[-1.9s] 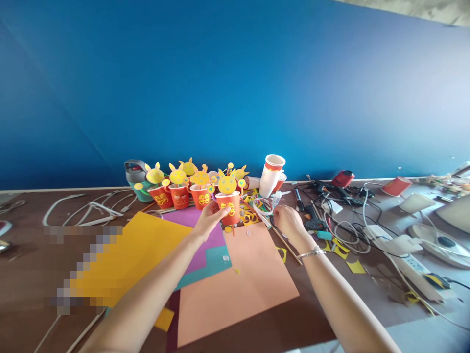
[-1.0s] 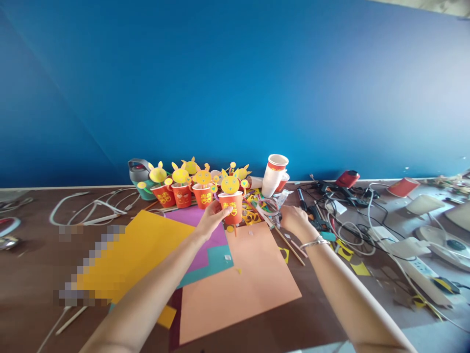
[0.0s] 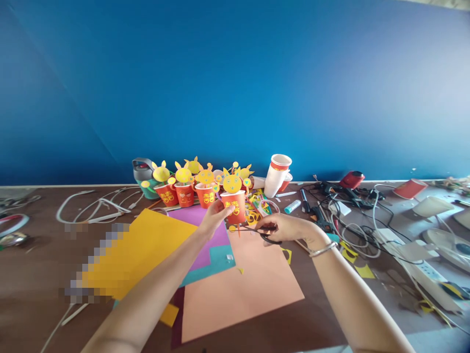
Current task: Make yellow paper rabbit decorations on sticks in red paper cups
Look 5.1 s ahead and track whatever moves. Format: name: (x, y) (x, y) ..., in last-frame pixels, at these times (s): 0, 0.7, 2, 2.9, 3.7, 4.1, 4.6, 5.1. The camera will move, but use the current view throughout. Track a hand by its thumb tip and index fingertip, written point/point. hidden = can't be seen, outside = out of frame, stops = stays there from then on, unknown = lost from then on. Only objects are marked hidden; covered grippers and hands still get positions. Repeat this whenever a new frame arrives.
red paper cup with yellow rabbit decoration: (234, 206) (237, 208) (238, 210) (238, 210) (237, 207) (233, 201) (196, 149) (196, 154)
black-handled scissors: (258, 230) (253, 231) (252, 234) (253, 236) (249, 246) stops
yellow paper ring scrap: hidden hidden hidden (270, 245) (263, 254) stops
left hand: (235, 205)/(235, 201) (238, 207)/(238, 203) (239, 210)/(239, 205) (239, 210)/(239, 204) (240, 212)/(235, 203) (235, 211)/(232, 199) (233, 221)/(238, 214) (233, 220)/(240, 217)
right hand: (268, 241)/(256, 233) (260, 241)/(250, 233) (255, 245)/(250, 235) (255, 248)/(252, 238) (241, 222)/(241, 210) (233, 207)/(238, 199) (194, 149)/(203, 153) unknown

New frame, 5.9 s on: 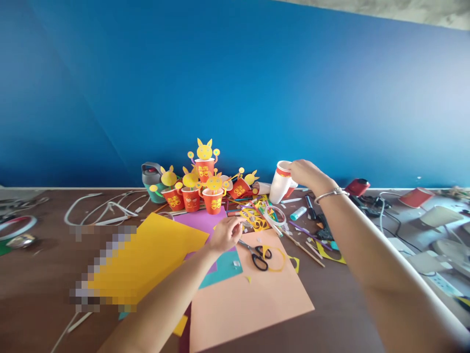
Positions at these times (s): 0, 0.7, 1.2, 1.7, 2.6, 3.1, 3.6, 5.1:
black-handled scissors: (256, 252) (256, 252) (256, 252) (256, 252) (270, 233) (272, 226) (267, 227) (259, 240)
plain red paper cup: (284, 169) (284, 167) (273, 170) (230, 215) (222, 219) (225, 221) (231, 220) (233, 226)
left hand: (241, 226)/(247, 222) (240, 225)/(246, 221) (245, 219)/(238, 200) (238, 223)/(227, 211) (230, 226)/(223, 216) (233, 227)/(225, 216) (237, 230)/(227, 213) (237, 233)/(233, 218)
right hand: (297, 175)/(287, 174) (292, 167)/(292, 172) (281, 171)/(277, 173) unknown

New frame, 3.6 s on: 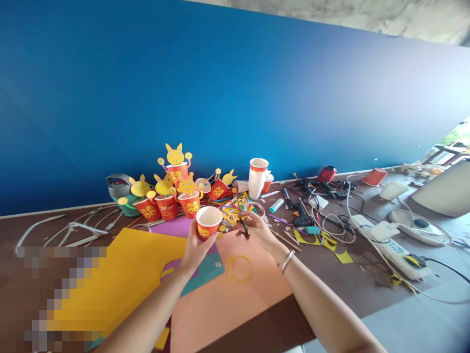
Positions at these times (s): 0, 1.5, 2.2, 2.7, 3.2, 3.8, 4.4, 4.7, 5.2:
black-handled scissors: (244, 224) (237, 237) (238, 243) (239, 244) (238, 245) (238, 244) (230, 239) (233, 240) (236, 233)
left hand: (216, 231)/(205, 217) (216, 235)/(212, 220) (210, 228)/(203, 216) (212, 228)/(202, 217) (213, 230)/(200, 217) (215, 231)/(206, 217) (209, 227)/(203, 219) (212, 225)/(204, 214) (214, 222)/(207, 211)
right hand: (238, 226)/(241, 218) (230, 244)/(228, 238) (233, 250)/(231, 251) (235, 250)/(234, 253) (235, 252)/(234, 256) (233, 249)/(232, 257) (229, 244)/(228, 250) (234, 242)/(230, 250) (235, 232)/(232, 245)

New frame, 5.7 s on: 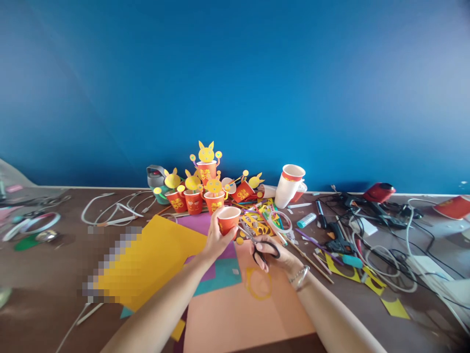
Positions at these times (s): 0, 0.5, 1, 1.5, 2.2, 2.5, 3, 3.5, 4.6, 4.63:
left hand: (233, 226)/(225, 211) (230, 222)/(229, 226) stops
right hand: (255, 243)/(252, 253) (254, 244)/(254, 250) (252, 248)/(255, 251) (250, 248)/(255, 250) (251, 247)/(256, 251) (251, 243)/(254, 251) (251, 234)/(252, 248) (246, 237)/(248, 249) (247, 237)/(251, 250) (248, 234)/(251, 249)

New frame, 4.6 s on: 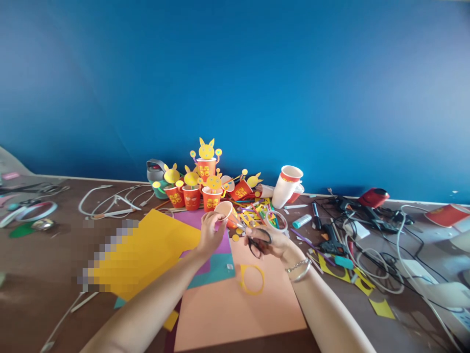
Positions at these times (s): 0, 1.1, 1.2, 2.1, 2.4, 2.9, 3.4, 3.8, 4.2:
black-handled scissors: (252, 236) (252, 251) (251, 251) (251, 250) (250, 254) (268, 253) stops
plain red paper cup: (227, 215) (229, 213) (230, 215) (227, 219) (226, 220) (224, 220) (224, 221) (226, 224) (231, 237)
wooden stick: hidden (306, 262) (306, 262) (306, 262) (306, 262) (306, 262) (285, 240) (261, 221) (258, 225)
left hand: (225, 218)/(224, 221) (224, 219)/(224, 219) (223, 219)/(223, 219) (229, 221)/(217, 203) (229, 220)/(220, 205) (228, 219)/(220, 205) (226, 218)/(223, 207) (225, 218)/(228, 212) (229, 226)/(240, 224)
right hand: (244, 231)/(246, 246) (254, 259)/(254, 249) (256, 256)/(253, 249) (258, 253)/(255, 254) (253, 256)/(254, 257) (282, 241)/(281, 240) (294, 246)/(294, 249) (275, 230)/(270, 229) (271, 222)/(263, 224)

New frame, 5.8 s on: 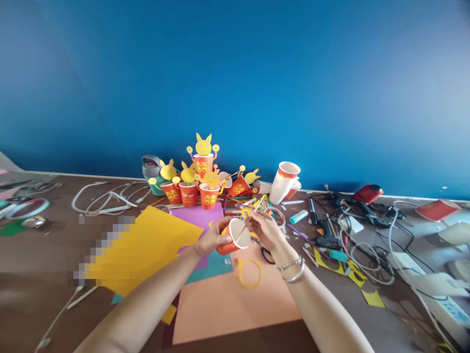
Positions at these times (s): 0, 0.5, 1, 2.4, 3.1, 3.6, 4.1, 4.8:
black-handled scissors: (265, 251) (265, 251) (265, 251) (265, 251) (266, 248) (264, 246) (263, 245) (272, 240)
plain red paper cup: (234, 236) (235, 235) (233, 228) (236, 223) (204, 207) (217, 213) stops
wooden stick: (251, 217) (252, 217) (245, 222) (239, 230) (238, 217) (243, 220) (238, 238) (236, 237)
left hand: (232, 240)/(239, 225) (234, 242)/(239, 222) (229, 225)/(237, 214) (245, 235)/(238, 215) (213, 203)/(205, 197) (225, 213)/(220, 205) stops
right hand: (249, 211)/(250, 216) (248, 211)/(252, 218) (247, 212)/(248, 218) (249, 209)/(252, 217) (275, 255)/(283, 265) (263, 242)/(253, 223) (270, 248)/(263, 240) (281, 246)/(273, 244)

